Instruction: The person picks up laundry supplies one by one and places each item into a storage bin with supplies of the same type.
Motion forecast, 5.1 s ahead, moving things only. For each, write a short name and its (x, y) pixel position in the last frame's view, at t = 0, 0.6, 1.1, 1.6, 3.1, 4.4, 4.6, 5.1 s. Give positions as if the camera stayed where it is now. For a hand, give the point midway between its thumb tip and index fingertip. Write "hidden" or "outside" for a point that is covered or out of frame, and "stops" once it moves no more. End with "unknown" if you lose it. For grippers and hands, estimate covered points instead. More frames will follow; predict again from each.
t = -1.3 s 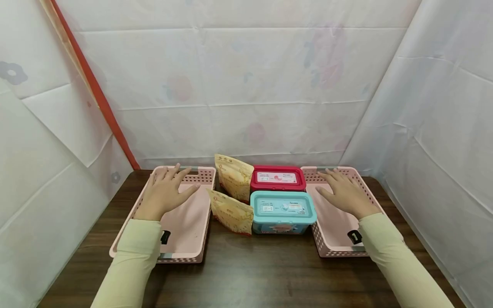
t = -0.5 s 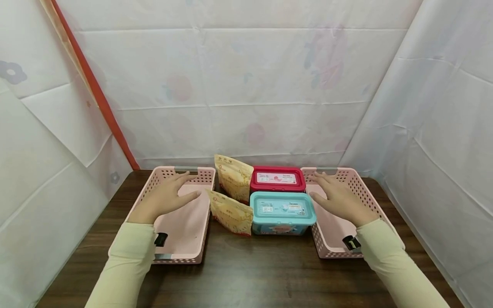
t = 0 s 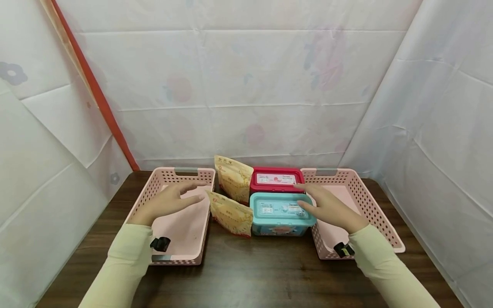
yellow soap pouch with red bottom edge: (232, 216) (232, 216) (232, 216) (232, 216) (232, 215) (231, 210) (230, 209) (231, 205)
left hand: (198, 191) (202, 194) (204, 195) (205, 199) (204, 198) (202, 192) (201, 191) (202, 185)
right hand: (290, 195) (276, 202) (260, 208) (246, 215) (243, 219) (244, 215) (244, 214) (246, 211)

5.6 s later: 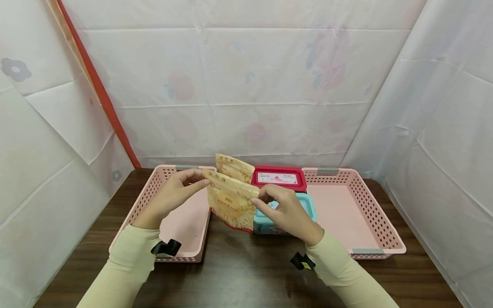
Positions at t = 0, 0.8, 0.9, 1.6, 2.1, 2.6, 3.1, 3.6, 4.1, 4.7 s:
yellow soap pouch with red bottom edge: (232, 202) (229, 198) (229, 197) (228, 195) (228, 193) (224, 191) (221, 187) (213, 184) (203, 182) (188, 175)
left hand: (202, 182) (198, 181) (197, 182) (195, 182) (194, 181) (192, 180) (188, 178) (177, 171) (167, 169) (154, 162)
right hand: (248, 206) (248, 198) (248, 196) (248, 186) (247, 185) (244, 183) (243, 179) (234, 175) (223, 171) (207, 162)

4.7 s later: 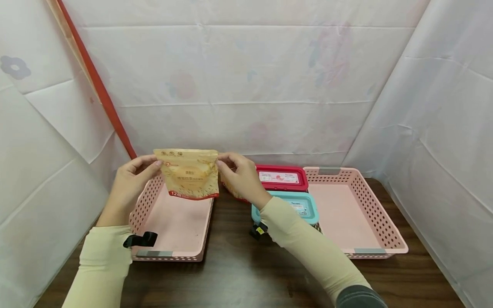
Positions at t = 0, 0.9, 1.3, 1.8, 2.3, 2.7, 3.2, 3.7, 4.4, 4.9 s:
yellow soap pouch with red bottom edge: (190, 175) (182, 167) (182, 167) (181, 171) (182, 173) (183, 175) (183, 176) (182, 176) (183, 174) (187, 168)
left hand: (155, 161) (148, 154) (148, 155) (149, 158) (151, 161) stops
right hand: (209, 162) (199, 157) (198, 158) (196, 162) stops

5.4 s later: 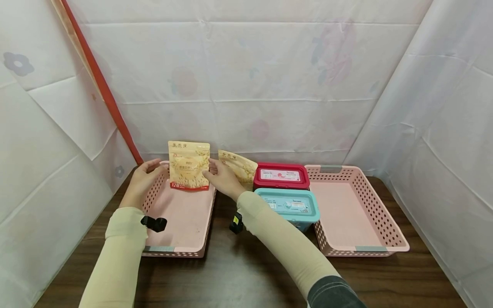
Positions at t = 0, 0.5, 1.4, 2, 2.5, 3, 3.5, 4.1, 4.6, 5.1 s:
left hand: (155, 161) (156, 160) (165, 158) (182, 163) (190, 163) (197, 164) (201, 163) (207, 158) (211, 156) (213, 156)
right hand: (198, 165) (199, 165) (208, 169) (223, 173) (234, 176) (247, 177) stops

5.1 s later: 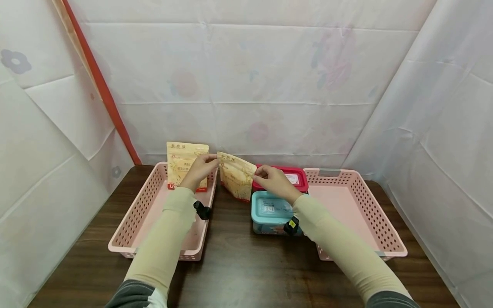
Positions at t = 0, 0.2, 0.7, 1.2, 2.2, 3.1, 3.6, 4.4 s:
yellow soap pouch with red bottom edge: (236, 176) (236, 176) (236, 177) (236, 177) (236, 173) (238, 164) (239, 161) (239, 159)
left hand: (212, 157) (213, 157) (213, 158) (213, 158) (213, 153) (213, 144) (213, 140) (212, 136)
right hand: (246, 178) (246, 179) (245, 180) (245, 180) (245, 174) (247, 164) (249, 161) (251, 158)

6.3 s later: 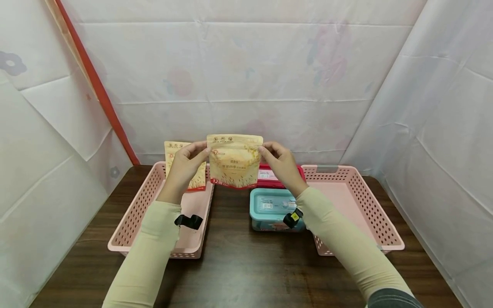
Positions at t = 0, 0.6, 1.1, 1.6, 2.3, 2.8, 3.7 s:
yellow soap pouch with red bottom edge: (234, 161) (234, 162) (228, 161) (220, 162) (195, 165) (184, 167) (179, 178)
left hand: (203, 146) (202, 146) (196, 146) (187, 146) (163, 149) (149, 153) (143, 165)
right hand: (252, 149) (253, 148) (247, 149) (239, 150) (215, 153) (201, 155) (192, 168)

